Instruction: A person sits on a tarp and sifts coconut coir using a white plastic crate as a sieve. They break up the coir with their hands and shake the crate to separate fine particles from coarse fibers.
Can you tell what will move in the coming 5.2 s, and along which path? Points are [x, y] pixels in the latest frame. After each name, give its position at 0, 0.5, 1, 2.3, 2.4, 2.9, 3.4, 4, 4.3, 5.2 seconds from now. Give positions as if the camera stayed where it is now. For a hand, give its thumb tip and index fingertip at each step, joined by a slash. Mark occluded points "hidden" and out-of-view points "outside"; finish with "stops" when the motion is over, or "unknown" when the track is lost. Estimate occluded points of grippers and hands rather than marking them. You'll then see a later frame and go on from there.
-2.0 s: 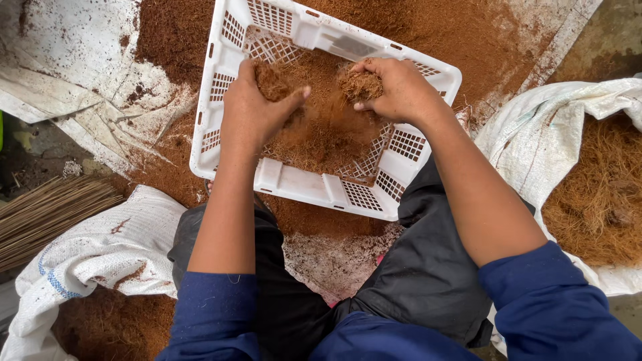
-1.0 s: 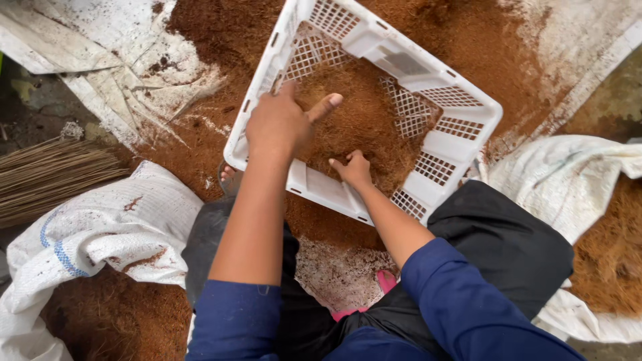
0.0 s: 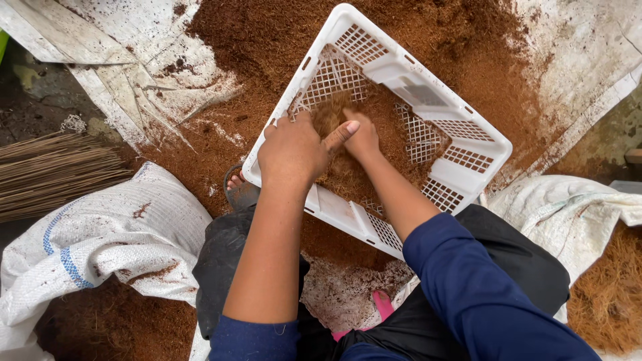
white plastic crate: [373, 135] [377, 130] [383, 139] [428, 123] [391, 98] [405, 103] [409, 87] [411, 80] [432, 69] [409, 89]
clump of coarse coir fibers: [361, 145] [370, 141] [364, 159] [459, 162] [440, 136] [419, 127] [447, 76] [459, 48] [487, 29] [435, 64]
left hand: [342, 136]/[306, 125] [362, 126]/[309, 131] [367, 126]/[312, 128] [280, 123]/[268, 137] [212, 80]/[199, 117] [270, 86]/[259, 113] [239, 59]/[248, 108] [254, 112]/[253, 133] [275, 69]/[290, 108] [251, 84]/[262, 129]
right hand: [342, 132]/[342, 109] [327, 103]/[331, 104] [361, 116]/[369, 125] [591, 164]/[593, 155] [555, 160]/[556, 140] [562, 138]/[554, 128] [605, 131]/[586, 120] [611, 144]/[591, 149] [629, 145]/[611, 146] [585, 139]/[549, 152]

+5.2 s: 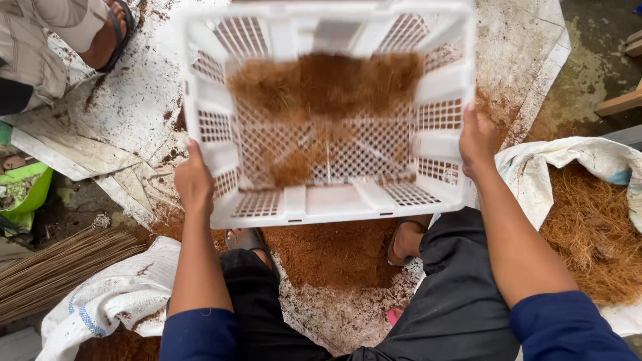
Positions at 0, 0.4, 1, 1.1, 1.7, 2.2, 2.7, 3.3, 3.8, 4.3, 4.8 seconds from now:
white plastic crate: [327, 115] [321, 98] [324, 95] [330, 94] [337, 123] [349, 145] [351, 144] [356, 140] [346, 134] [351, 152] [357, 124]
clump of coarse coir fibers: [321, 92] [317, 65] [319, 52] [326, 37] [328, 87] [337, 124] [337, 112] [340, 118] [334, 107] [333, 141] [360, 85]
left hand: [191, 145]/[211, 175] [177, 142]/[201, 172] [173, 142]/[198, 172] [177, 136]/[206, 168] [203, 153]/[229, 180] [224, 165]/[242, 194] [221, 158]/[238, 189] [230, 155]/[244, 191] [215, 152]/[225, 165] [219, 186]/[221, 188] [218, 152]/[238, 180]
right hand: [474, 108]/[459, 127] [482, 104]/[460, 121] [494, 102]/[471, 118] [496, 105]/[473, 119] [474, 117]/[462, 139] [468, 124]/[462, 148] [468, 123]/[470, 154] [474, 119]/[473, 148] [474, 116]/[475, 144] [468, 123]/[471, 143] [499, 111]/[483, 137]

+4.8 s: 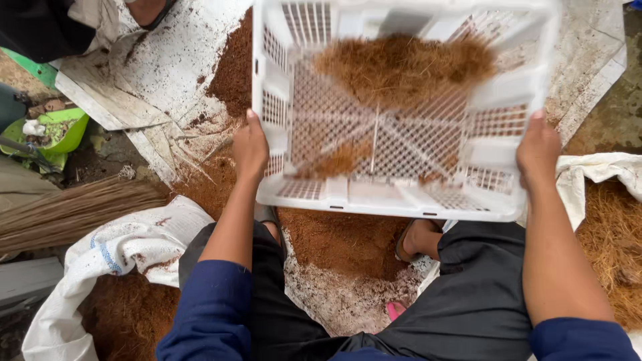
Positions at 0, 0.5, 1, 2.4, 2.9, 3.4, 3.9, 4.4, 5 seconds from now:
white plastic crate: [393, 108] [397, 97] [392, 91] [384, 131] [384, 109] [383, 116] [386, 104] [382, 102] [391, 92]
clump of coarse coir fibers: [403, 68] [414, 48] [419, 35] [397, 92] [400, 55] [395, 74] [396, 78] [402, 62] [386, 85]
left hand: [252, 117]/[267, 147] [250, 115]/[271, 140] [240, 118]/[253, 152] [254, 126]/[271, 150] [247, 117]/[269, 143] [247, 120]/[267, 150] [242, 116]/[266, 143] [242, 112]/[267, 145] [241, 115]/[260, 149]
right hand: [542, 116]/[520, 141] [552, 121]/[536, 145] [557, 125]/[539, 152] [520, 129]/[506, 161] [531, 125]/[514, 158] [526, 132]/[510, 158] [542, 128]/[521, 156] [541, 125]/[508, 148] [555, 128]/[529, 146]

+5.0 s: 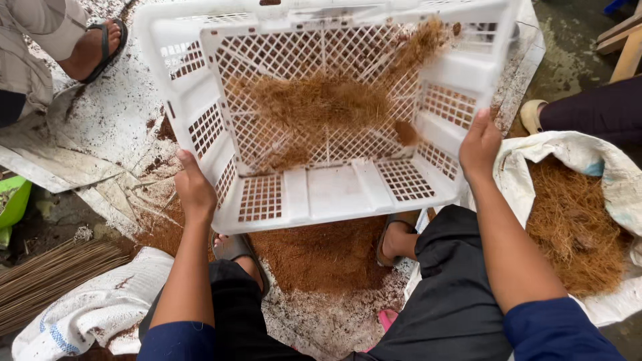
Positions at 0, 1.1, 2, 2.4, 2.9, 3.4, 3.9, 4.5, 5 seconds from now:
white plastic crate: [329, 108] [325, 175] [321, 180] [322, 179] [320, 179] [325, 178] [322, 175] [338, 169] [326, 142]
clump of coarse coir fibers: [323, 102] [316, 195] [315, 195] [315, 195] [318, 196] [325, 194] [321, 193] [320, 200] [311, 159]
left hand: [182, 156]/[209, 186] [247, 208]/[237, 213] [247, 204]/[232, 208] [242, 202]/[230, 205] [242, 206]/[231, 206] [247, 205]/[237, 210] [245, 201]/[239, 220] [218, 190]/[219, 196] [192, 159]/[199, 167]
right hand: [486, 116]/[469, 136] [361, 215]/[376, 196] [380, 173]/[377, 191] [379, 156]/[383, 180] [378, 169]/[382, 166] [390, 158]/[404, 179] [418, 171]/[427, 171] [451, 139]/[460, 144] [456, 147]/[456, 137]

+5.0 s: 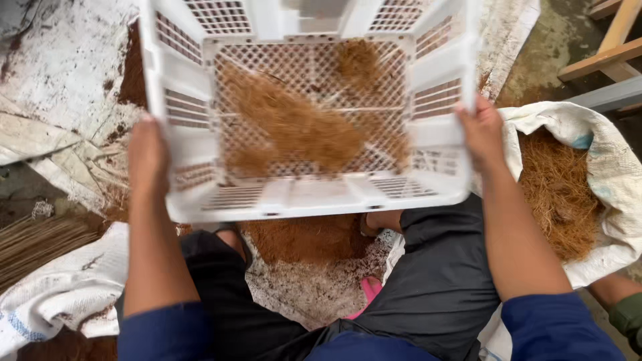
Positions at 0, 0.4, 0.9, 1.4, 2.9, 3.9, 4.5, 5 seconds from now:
white plastic crate: [313, 105] [310, 120] [308, 105] [307, 85] [313, 154] [317, 150] [310, 149] [305, 152]
clump of coarse coir fibers: [296, 125] [286, 128] [289, 76] [282, 28] [289, 117] [250, 142] [319, 132] [348, 176]
left hand: [153, 125]/[165, 135] [158, 128]/[164, 139] [149, 122]/[162, 147] [140, 105]/[163, 131] [214, 159]/[215, 168] [224, 168]/[215, 178] [238, 165]/[211, 177] [232, 167]/[203, 178]
right hand: [455, 113]/[455, 102] [453, 104]/[449, 118] [459, 100]/[451, 117] [471, 83]/[459, 103] [330, 127]/[347, 114] [220, 163]/[242, 117] [296, 140]/[313, 114] [333, 192]/[355, 175]

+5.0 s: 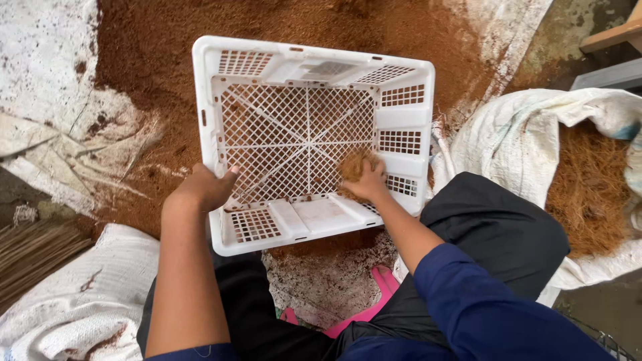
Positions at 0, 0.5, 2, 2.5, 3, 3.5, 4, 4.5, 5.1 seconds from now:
white plastic crate: [313, 145] [287, 138] [318, 123] stops
clump of coarse coir fibers: [359, 168] [401, 126] hidden hidden hidden hidden hidden hidden hidden
double handful of raw brown coir: hidden hidden hidden hidden hidden hidden [143, 335] outside outside
left hand: [240, 176]/[205, 186] [249, 159]/[214, 158] outside outside outside [6, 354]/outside [55, 304]/[29, 294] outside outside
right hand: [344, 186]/[365, 166] [395, 140]/[419, 114] unknown

